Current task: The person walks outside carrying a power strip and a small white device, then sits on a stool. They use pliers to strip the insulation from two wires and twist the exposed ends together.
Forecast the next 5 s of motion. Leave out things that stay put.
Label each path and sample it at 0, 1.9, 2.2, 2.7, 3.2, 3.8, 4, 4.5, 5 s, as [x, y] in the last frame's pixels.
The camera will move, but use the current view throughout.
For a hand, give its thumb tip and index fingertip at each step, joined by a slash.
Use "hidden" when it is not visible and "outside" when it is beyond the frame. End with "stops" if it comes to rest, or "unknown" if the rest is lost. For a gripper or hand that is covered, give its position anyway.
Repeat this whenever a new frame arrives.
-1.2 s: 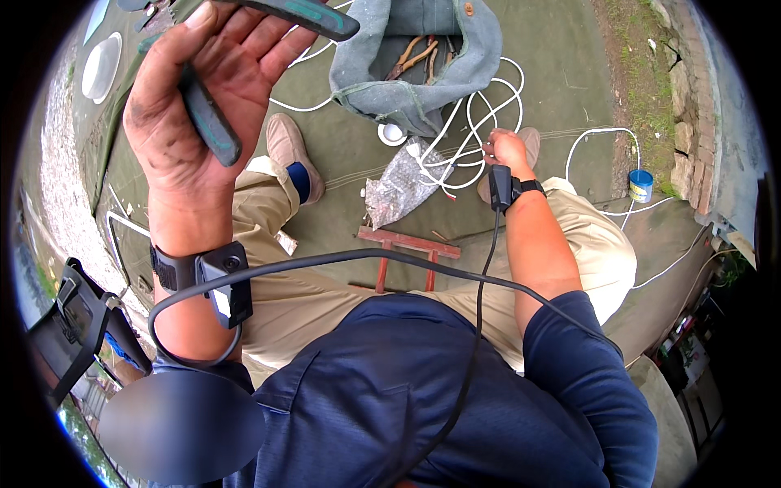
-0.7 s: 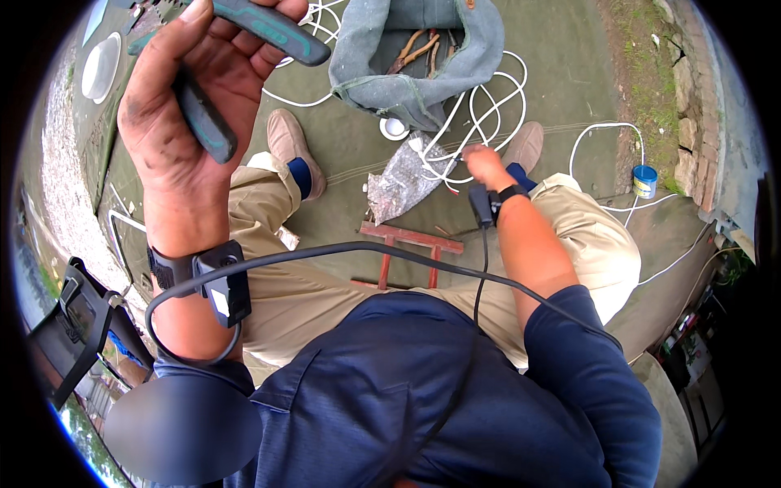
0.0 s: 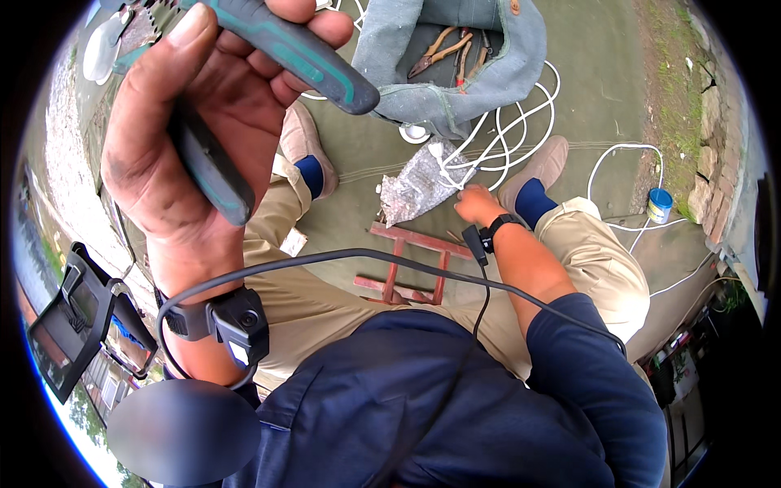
green-handled wire stripper pliers: [214, 67] [447, 52] [415, 32] [436, 68] [441, 90] [443, 94] [426, 80] [434, 82] [325, 35]
white cable with red and blue wires: [488, 149] [499, 208] [493, 209] [491, 233] [493, 253] [487, 252] [488, 230] [489, 234] [512, 193]
left hand: [145, 49]/outside [511, 179]/[500, 132] [495, 158]/[484, 96] [514, 202]/[521, 131] [519, 232]/[531, 150] [514, 224]/[524, 167] [508, 208]/[511, 132] [510, 196]/[512, 133] [445, 112]/[433, 39]
right hand: [463, 205]/[462, 199] [532, 192]/[529, 163] [536, 200]/[524, 179] [560, 203]/[536, 193] [561, 212]/[535, 198] [545, 208]/[540, 184] [536, 172]/[538, 156] [519, 188]/[519, 167] [588, 172]/[564, 152]

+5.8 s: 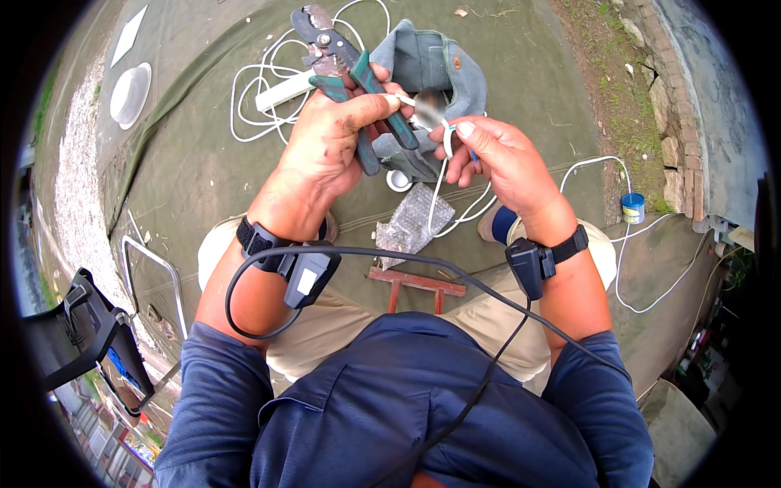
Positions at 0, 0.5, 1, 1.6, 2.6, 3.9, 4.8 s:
green-handled wire stripper pliers: [342, 71] [413, 130] [430, 128] [435, 127] [433, 127] [394, 89] [391, 85]
white cable with red and blue wires: [445, 159] [460, 142] [461, 143] [469, 144] [470, 145] [439, 173] [441, 173]
left hand: [392, 99]/[388, 74] [392, 160]/[398, 125] [390, 155]/[403, 117] [388, 149]/[408, 111] [392, 146]/[405, 117] [437, 143]/[430, 112] [438, 137]/[426, 113]
right hand: [463, 122]/[437, 137] [500, 105]/[469, 113] [488, 116]/[464, 122] [496, 110]/[475, 124] [500, 105]/[476, 125] [438, 158]/[446, 128] [444, 151]/[444, 143]

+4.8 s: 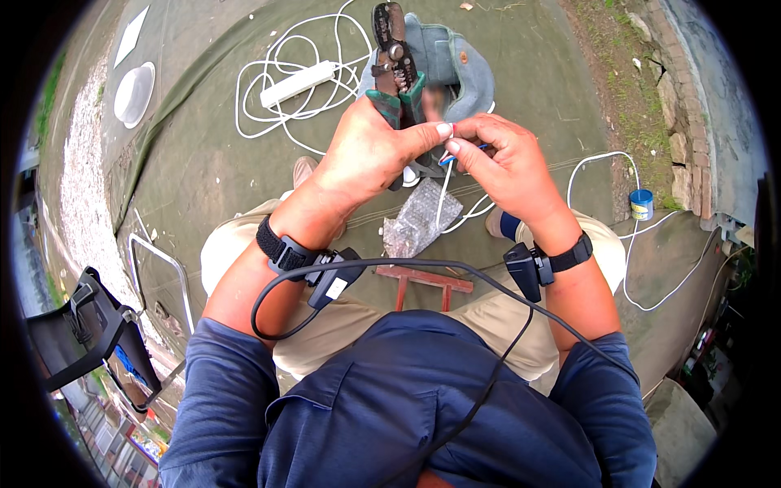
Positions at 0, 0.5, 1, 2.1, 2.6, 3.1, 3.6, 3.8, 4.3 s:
green-handled wire stripper pliers: [397, 79] [395, 85] [357, 73] [430, 91] [381, 71] [407, 81] [429, 103] [431, 106] [435, 111]
white cable with red and blue wires: [449, 168] [447, 170] [451, 151] [454, 138] [453, 143] [472, 134] stops
left hand: [446, 132]/[434, 107] [446, 130]/[437, 106] [405, 90]/[398, 75] [461, 139]/[432, 103] [425, 94]/[426, 82] [387, 118]/[381, 77] [386, 129]/[392, 89] [386, 128]/[395, 92] [388, 136]/[396, 116]
right hand: [452, 146]/[452, 138] [449, 149]/[453, 132] [477, 141]/[465, 133] [463, 130]/[459, 127] [463, 141]/[455, 137] [492, 106]/[485, 105] [485, 112]/[483, 109] stops

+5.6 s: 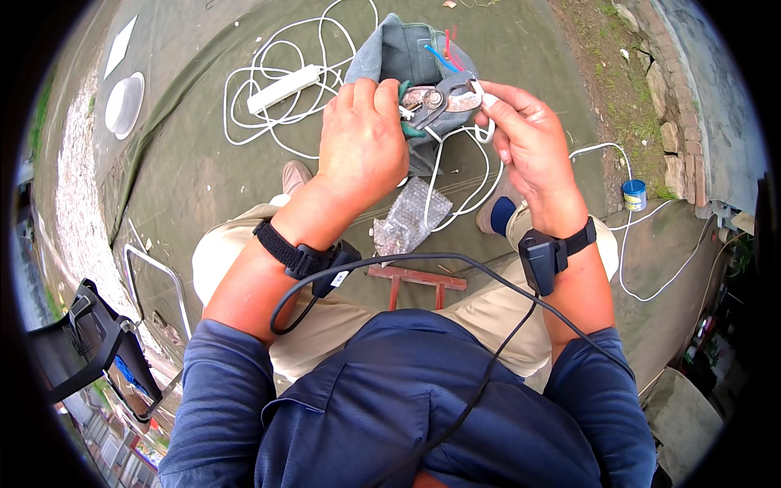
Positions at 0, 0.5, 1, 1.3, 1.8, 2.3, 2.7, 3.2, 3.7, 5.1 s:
left hand: [384, 129]/[392, 84] [377, 129]/[387, 86] [380, 138]/[389, 104] [381, 137]/[389, 111] [400, 134]/[394, 95] [376, 125]/[383, 75] [380, 130]/[388, 95] [387, 139]/[390, 109] [386, 131]/[386, 86] [392, 133]/[387, 97]

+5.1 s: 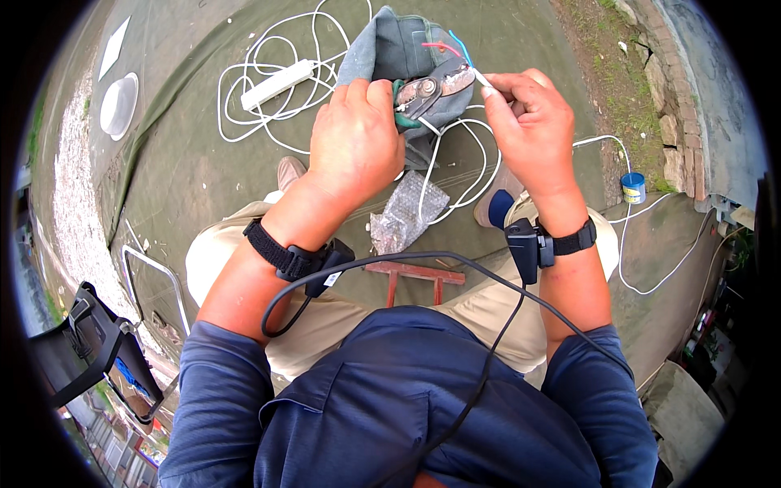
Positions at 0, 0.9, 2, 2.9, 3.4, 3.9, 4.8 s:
green-handled wire stripper pliers: [421, 94] [423, 100] [358, 66] [363, 67] [410, 95] [418, 100] [423, 104]
white cable with red and blue wires: [467, 121] [463, 122] [429, 134] [433, 134] [453, 125] [450, 128] [451, 131]
left hand: [387, 127]/[381, 90] [385, 133]/[384, 116] [408, 101]/[399, 80] [408, 103]/[401, 82] [428, 154]/[441, 133] [427, 162]/[432, 155] [430, 154]/[429, 137]
right hand: [493, 93]/[489, 82] [484, 98]/[483, 86] [433, 129]/[428, 120] [442, 115]/[430, 110] [457, 102]/[455, 103] [447, 113]/[454, 113] [442, 112]/[447, 114]

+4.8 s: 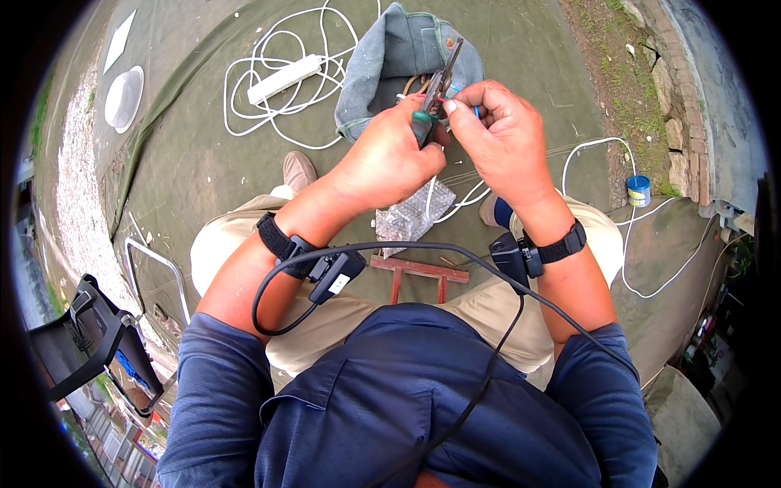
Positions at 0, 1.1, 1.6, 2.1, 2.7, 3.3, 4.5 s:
green-handled wire stripper pliers: [433, 100] [441, 99] [445, 99] [450, 98] [457, 99] stops
white cable with red and blue wires: [461, 128] [445, 132] [443, 138] [443, 139] [436, 142] [431, 144] [417, 183]
left hand: [439, 150]/[438, 134] [422, 134]/[415, 97] unknown
right hand: [453, 108]/[457, 111] [452, 112]/[447, 110] [453, 109]/[446, 109] [456, 109]/[446, 109] [466, 110]/[454, 106] stops

